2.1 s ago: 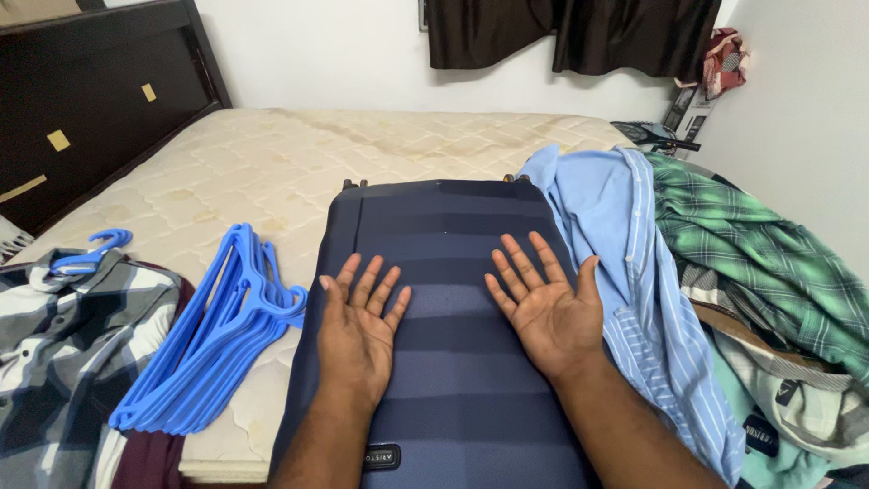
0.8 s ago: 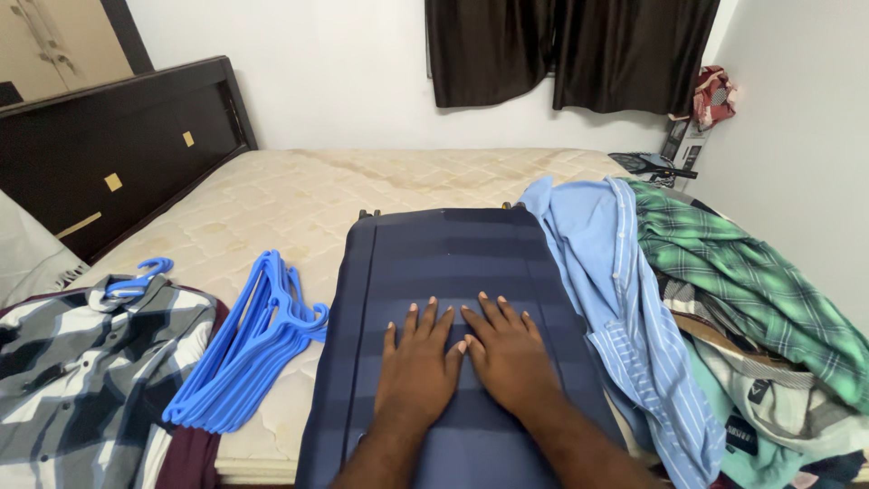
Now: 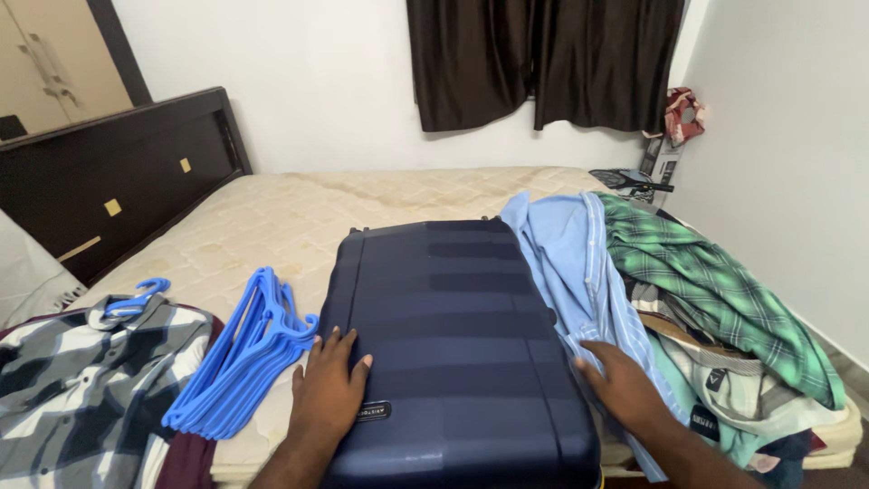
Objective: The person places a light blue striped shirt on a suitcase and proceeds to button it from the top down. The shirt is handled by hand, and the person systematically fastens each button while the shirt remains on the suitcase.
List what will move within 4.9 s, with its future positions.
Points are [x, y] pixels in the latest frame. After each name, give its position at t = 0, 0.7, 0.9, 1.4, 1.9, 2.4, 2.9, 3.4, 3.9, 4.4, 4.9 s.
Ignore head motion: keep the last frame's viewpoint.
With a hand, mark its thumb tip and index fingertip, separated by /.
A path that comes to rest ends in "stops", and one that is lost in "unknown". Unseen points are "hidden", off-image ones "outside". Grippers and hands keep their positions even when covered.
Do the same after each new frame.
light blue striped shirt: [581, 285] [596, 295] [590, 260] [562, 241] [541, 267] [510, 293] [497, 338] [501, 341] [522, 379] [505, 350] [505, 309]
left hand: [367, 358]/[349, 331] [481, 313]/[471, 284] [543, 307]/[522, 259] [538, 230]/[539, 211] [497, 258]/[484, 245] [444, 166]/[453, 186] [411, 297]/[422, 294] [421, 265]/[425, 282] [417, 341]/[405, 343] [360, 318]/[366, 295] [346, 243]/[374, 276]
right hand: [577, 361]/[581, 342] [655, 316]/[648, 322] [640, 233]/[627, 224] [586, 233]/[583, 175] [630, 208]/[629, 217] [586, 277]/[579, 299] [553, 278]/[561, 264] [629, 295]/[598, 316] [572, 336]/[593, 334] [640, 287]/[630, 264] [655, 188]/[614, 198]

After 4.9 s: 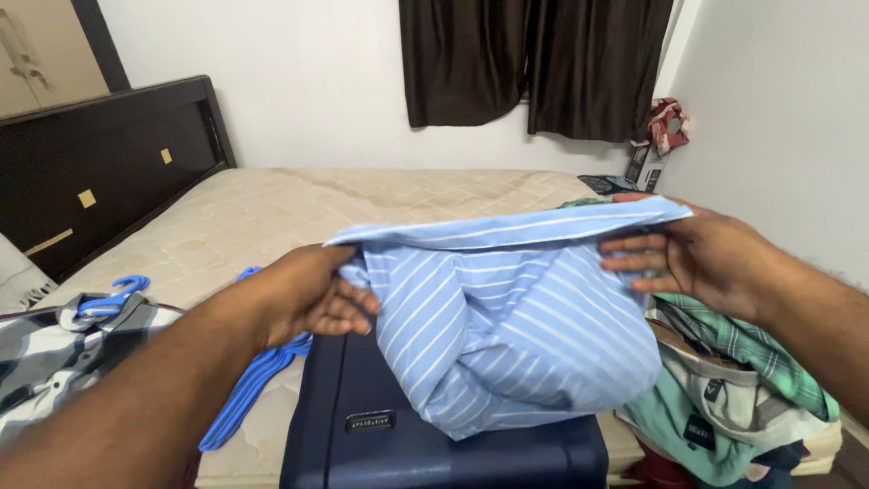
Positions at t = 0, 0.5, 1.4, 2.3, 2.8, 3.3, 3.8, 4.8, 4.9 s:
light blue striped shirt: [505, 315] [516, 258] [448, 208] [450, 304] [439, 312] [438, 312] [451, 286] [414, 308] [410, 307]
left hand: [349, 245]/[375, 279] [387, 184]/[410, 200] [347, 209]/[359, 208] [302, 389]/[319, 366] [290, 406]/[312, 377] [276, 404]/[301, 367] [272, 315]/[265, 278] [260, 305]/[258, 305] [234, 329]/[230, 332]
right hand: [658, 203]/[617, 211] [649, 139]/[615, 155] [556, 176]/[533, 188] [635, 339]/[623, 337] [607, 356]/[600, 345] [630, 350]/[618, 348] [638, 333]/[641, 288] [483, 343]/[484, 315] [485, 342]/[485, 317]

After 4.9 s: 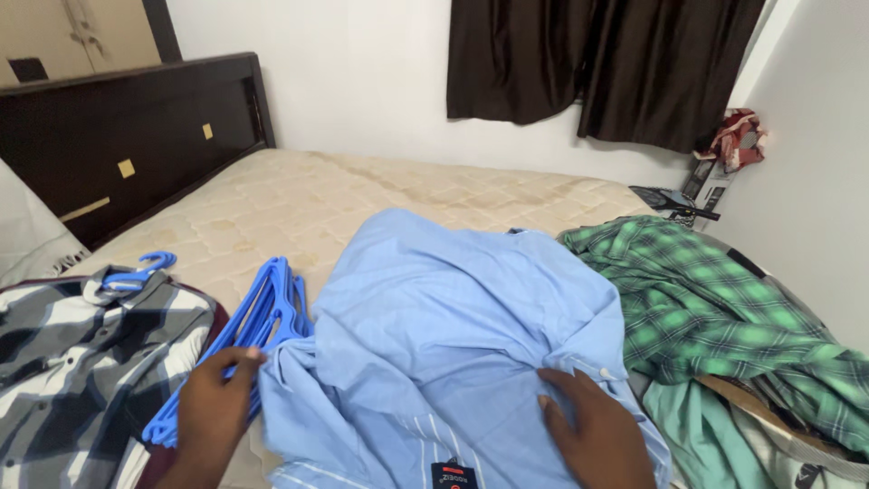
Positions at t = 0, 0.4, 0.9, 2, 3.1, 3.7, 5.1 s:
light blue striped shirt: [455, 346] [452, 347] [456, 352] [508, 338] [499, 359] [478, 353] [467, 339]
blue plastic hanger: [248, 326] [242, 334] [237, 318] [557, 463] [534, 486] [533, 484] [524, 455]
left hand: [254, 350]/[250, 350] [236, 394]/[225, 385] [199, 369]/[191, 367] [398, 384]/[413, 368] [353, 392]/[344, 341] [269, 366]/[286, 366] [207, 243]/[224, 257]
right hand: [544, 403]/[544, 369] [543, 405]/[546, 376] [545, 411]/[548, 380] [740, 376]/[741, 335] [688, 388]/[681, 340] [585, 466]/[584, 396] outside/[583, 469]

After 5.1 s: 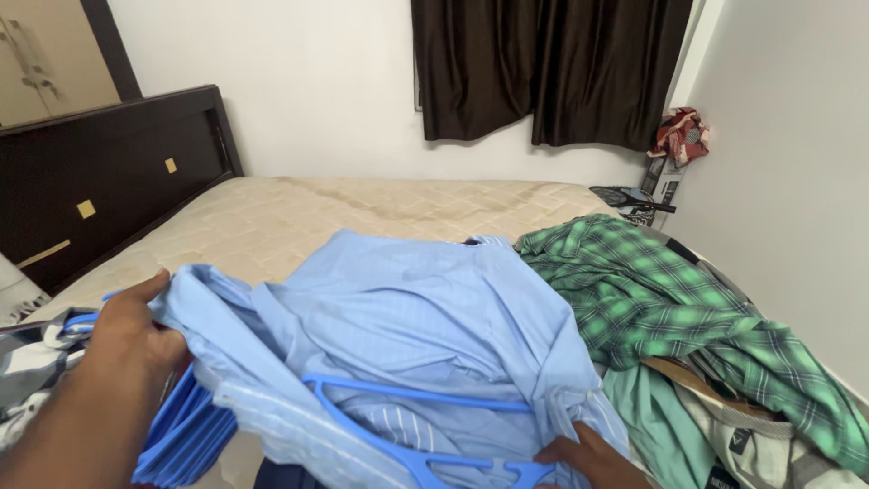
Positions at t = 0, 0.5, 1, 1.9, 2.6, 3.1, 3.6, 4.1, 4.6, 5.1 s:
light blue striped shirt: [421, 346] [447, 344] [444, 355] [433, 352] [437, 343] [444, 325] [432, 313] [420, 305] [426, 346] [434, 356]
blue plastic hanger: [455, 446] [469, 430] outside stops
left hand: [156, 278]/[177, 290] [412, 279]/[422, 237] [382, 400]/[371, 349] [437, 462]/[466, 414] [412, 267]/[388, 262] [383, 247]/[383, 243] [415, 255]/[425, 248] [424, 361]/[397, 338] [442, 428]/[442, 380] [397, 455]/[402, 427]
right hand: [548, 482]/[540, 459] [552, 484]/[537, 476] [575, 463]/[559, 427] [543, 367]/[558, 317] [560, 353]/[549, 315] [547, 241]/[539, 238] [446, 247]/[437, 227] [519, 362]/[542, 366] [454, 375]/[459, 346] outside/[532, 433]

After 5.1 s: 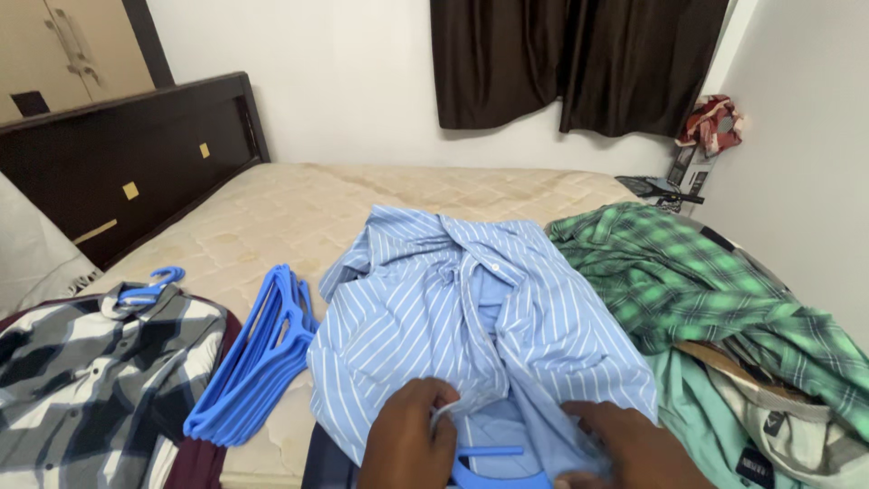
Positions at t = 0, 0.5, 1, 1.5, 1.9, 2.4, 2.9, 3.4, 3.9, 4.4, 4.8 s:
left hand: [443, 423]/[447, 398] [463, 385]/[449, 383] [461, 405]/[451, 399] [453, 394]/[445, 396] [494, 360]/[491, 368] [495, 358]/[486, 358] [479, 375]/[472, 369] [481, 382]/[478, 374] [488, 386]/[484, 382] [495, 394]/[488, 385] [493, 394]/[488, 386]
right hand: [567, 473]/[570, 410] [523, 360]/[523, 362] [494, 434]/[511, 399] [513, 433]/[525, 413] [509, 401]/[517, 382] [533, 369]/[528, 353] [498, 409]/[507, 389] [503, 397]/[496, 384] [507, 399]/[504, 390] [498, 400]/[502, 389] [500, 403]/[505, 396]

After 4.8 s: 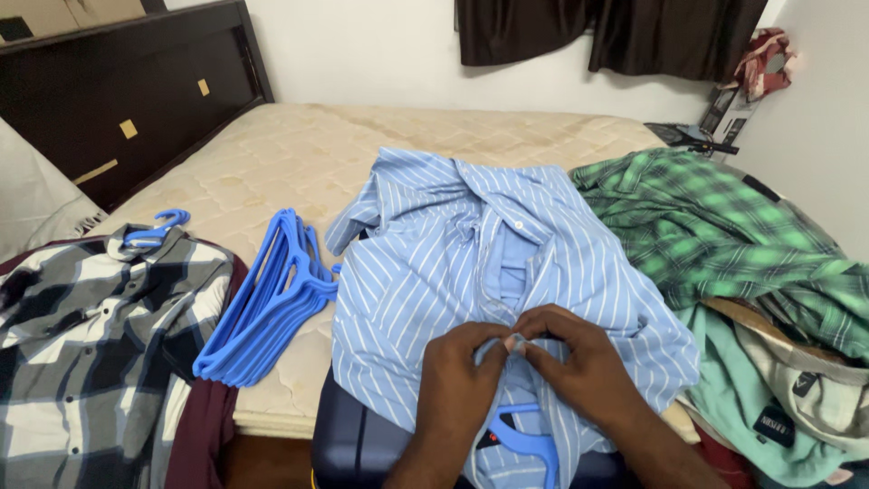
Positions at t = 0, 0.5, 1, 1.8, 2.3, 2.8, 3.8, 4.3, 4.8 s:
light blue striped shirt: [500, 285] [500, 294] [501, 286] [501, 289] [500, 289] [499, 295] [484, 261] [492, 265] [496, 273]
left hand: [512, 341]/[506, 333] [515, 354]/[512, 346] [513, 355]/[510, 341] [515, 363]/[505, 355] [520, 369]/[512, 368] [521, 381]/[506, 380] [496, 264]/[481, 257] [489, 259]/[472, 226] [498, 293]/[490, 286]
right hand: [518, 350]/[523, 343] [522, 356]/[523, 343] [529, 362]/[534, 348] [525, 370]/[533, 350] [535, 372]/[536, 354] [535, 373]/[534, 358] [525, 267]/[536, 282] [510, 271]/[509, 253] [513, 286]/[511, 277]

